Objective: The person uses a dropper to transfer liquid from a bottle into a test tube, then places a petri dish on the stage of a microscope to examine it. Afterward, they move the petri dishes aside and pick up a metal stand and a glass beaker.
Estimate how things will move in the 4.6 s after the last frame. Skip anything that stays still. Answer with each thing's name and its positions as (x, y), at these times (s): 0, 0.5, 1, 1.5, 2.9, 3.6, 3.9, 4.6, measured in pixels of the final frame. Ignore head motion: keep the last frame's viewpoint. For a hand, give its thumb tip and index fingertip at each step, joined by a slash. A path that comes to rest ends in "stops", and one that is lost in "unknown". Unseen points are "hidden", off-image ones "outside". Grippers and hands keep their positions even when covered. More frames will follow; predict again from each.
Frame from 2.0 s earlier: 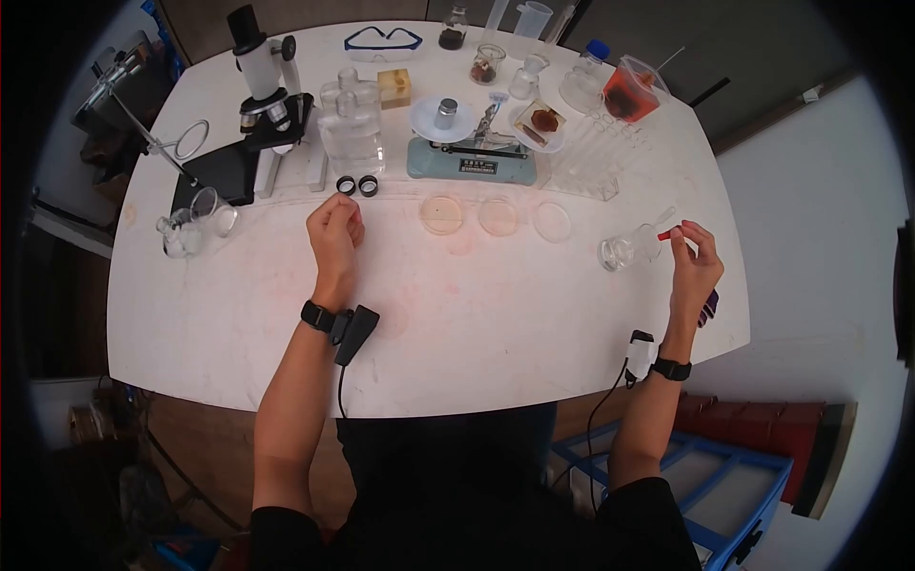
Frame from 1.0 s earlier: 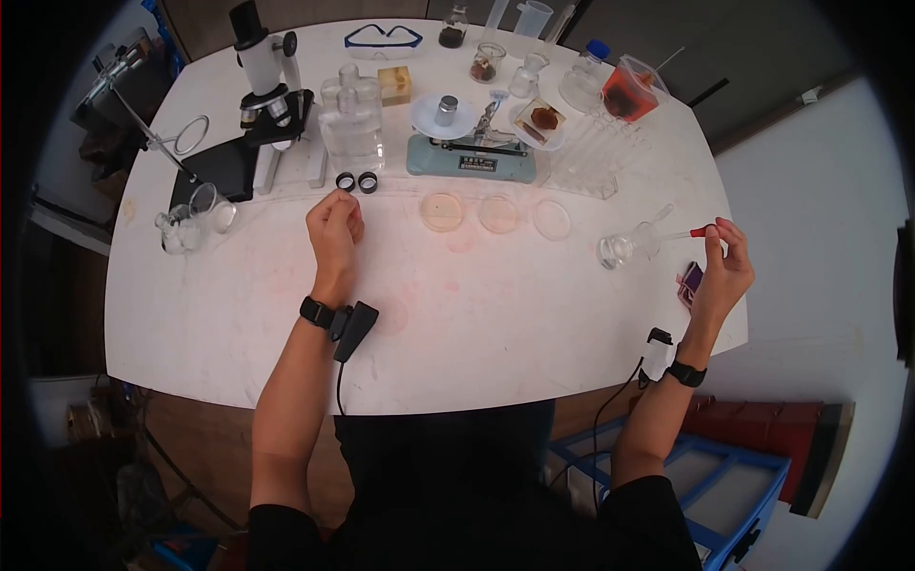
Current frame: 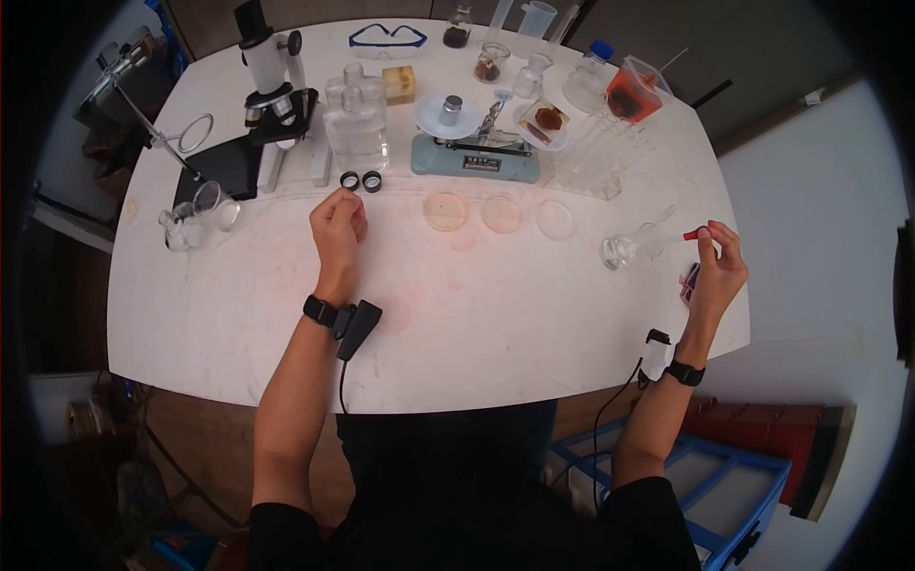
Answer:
glass dropper with red bulb: (672, 240) (677, 238) (614, 111) (403, 48) (350, 68) (349, 76) (347, 81) (345, 89)
right hand: (704, 229)/(704, 228) (710, 231)/(710, 228) (673, 113)/(675, 102) (449, 20)/(461, 9) (372, 46)/(377, 30) (370, 52)/(372, 41) (366, 58)/(367, 47) (360, 65)/(362, 56)

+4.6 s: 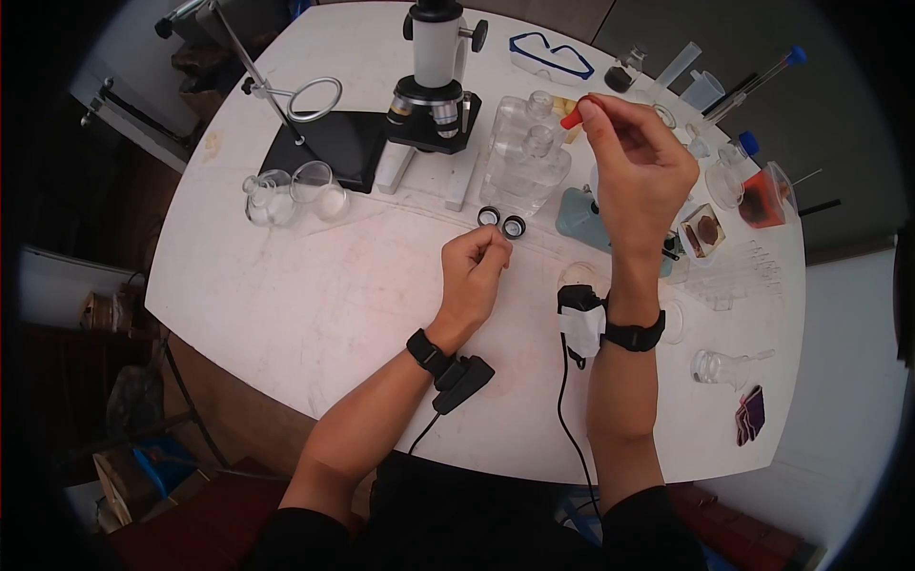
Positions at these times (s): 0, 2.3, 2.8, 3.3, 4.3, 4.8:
glass dropper with red bulb: (559, 130) (546, 136) (545, 137) (545, 136) (576, 125) (590, 120)
right hand: (587, 109)/(590, 97) (567, 117)/(571, 104) (565, 118)/(569, 106) (564, 118)/(569, 106) (607, 109)/(619, 93) (628, 109)/(643, 91)

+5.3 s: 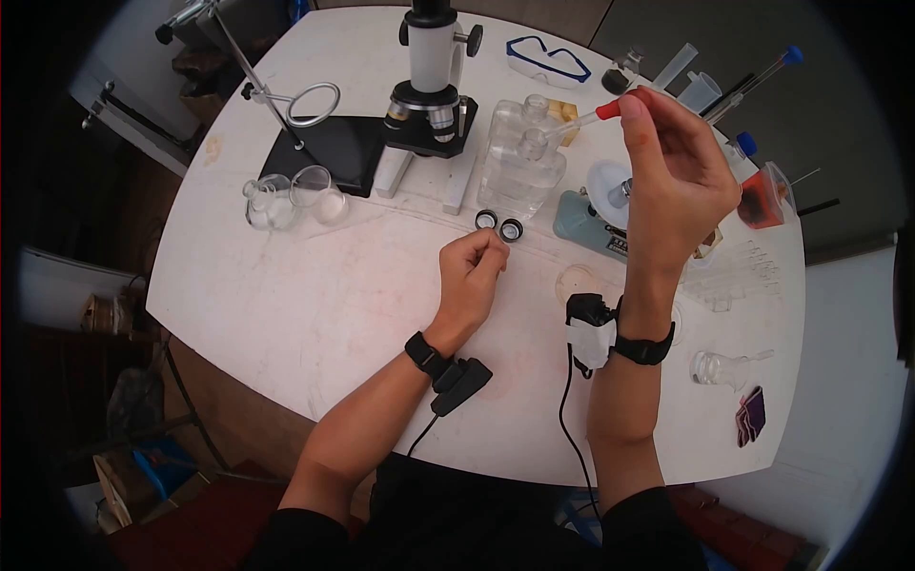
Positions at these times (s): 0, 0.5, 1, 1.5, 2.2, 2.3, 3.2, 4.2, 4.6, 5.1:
glass dropper with red bulb: (589, 117) (594, 117) (763, 192) (823, 272) (812, 273) stops
right hand: (627, 106)/(643, 89) (633, 106)/(649, 91) (821, 215)/(822, 204) (856, 300)/(857, 291) (847, 285)/(848, 280) (846, 285)/(846, 279) (833, 274)/(836, 268) stops

